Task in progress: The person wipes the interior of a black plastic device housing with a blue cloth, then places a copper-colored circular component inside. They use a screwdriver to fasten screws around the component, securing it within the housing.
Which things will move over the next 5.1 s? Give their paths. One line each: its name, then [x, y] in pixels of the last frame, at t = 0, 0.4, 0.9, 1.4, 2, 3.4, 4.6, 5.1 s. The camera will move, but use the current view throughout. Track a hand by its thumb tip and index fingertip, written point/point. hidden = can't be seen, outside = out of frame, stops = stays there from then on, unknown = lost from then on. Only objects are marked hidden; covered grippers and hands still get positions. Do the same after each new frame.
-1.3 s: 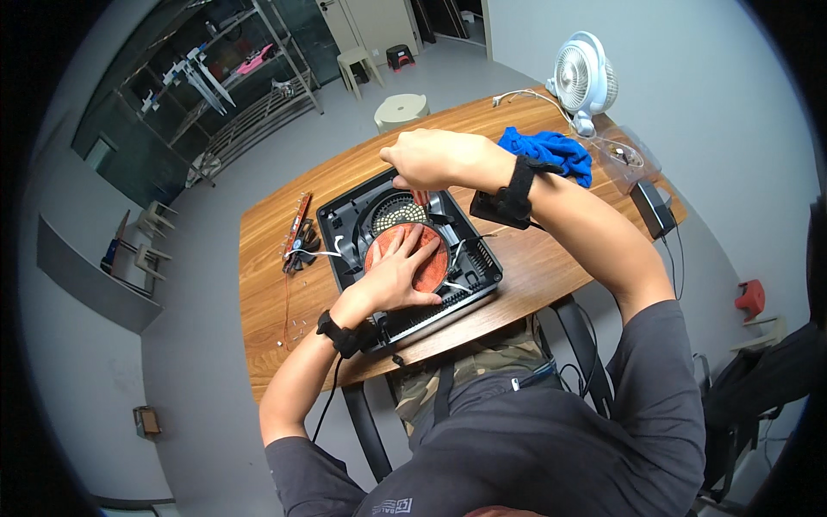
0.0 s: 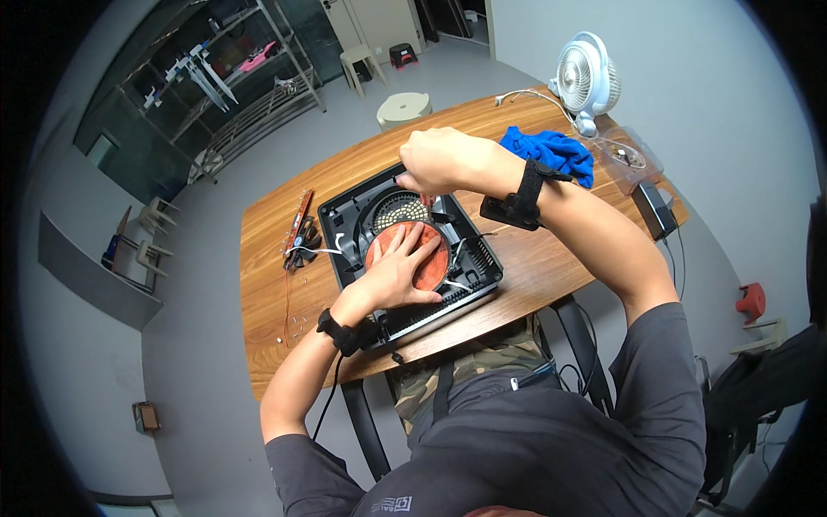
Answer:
screwdriver with red, white and black handle: [425, 199] [424, 193] [427, 196] [427, 195] [430, 194] [427, 195] [375, 211] [380, 217]
right hand: [408, 182]/[424, 166] [411, 182]/[420, 163] [414, 185]/[418, 167] [420, 186]/[428, 171] [424, 184]/[435, 166] [422, 183]/[431, 164] [382, 203]/[386, 184] [386, 211]/[390, 195]

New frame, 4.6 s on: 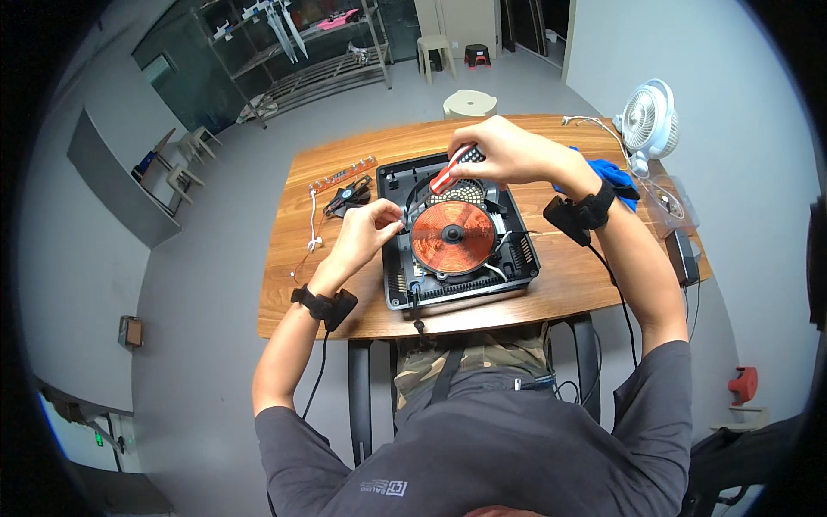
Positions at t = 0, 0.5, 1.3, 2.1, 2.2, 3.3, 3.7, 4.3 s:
screwdriver with red, white and black handle: [443, 180] [445, 187] [457, 192] [463, 228] [462, 229] [437, 248] stops
small silver screw: [404, 224] [408, 225] [414, 235] [437, 262] [436, 263] [433, 272] stops
left hand: [400, 224]/[398, 216] [405, 229]/[403, 219] [419, 257]/[418, 209] [436, 288]/[439, 241] [437, 289]/[438, 241] [440, 289]/[444, 243] [440, 289]/[443, 245] [440, 289]/[442, 250]
right hand: [453, 173]/[458, 159] [453, 182]/[459, 170] [467, 185]/[474, 176] [477, 220]/[473, 203] [476, 222]/[472, 204] [448, 253]/[445, 229] stops

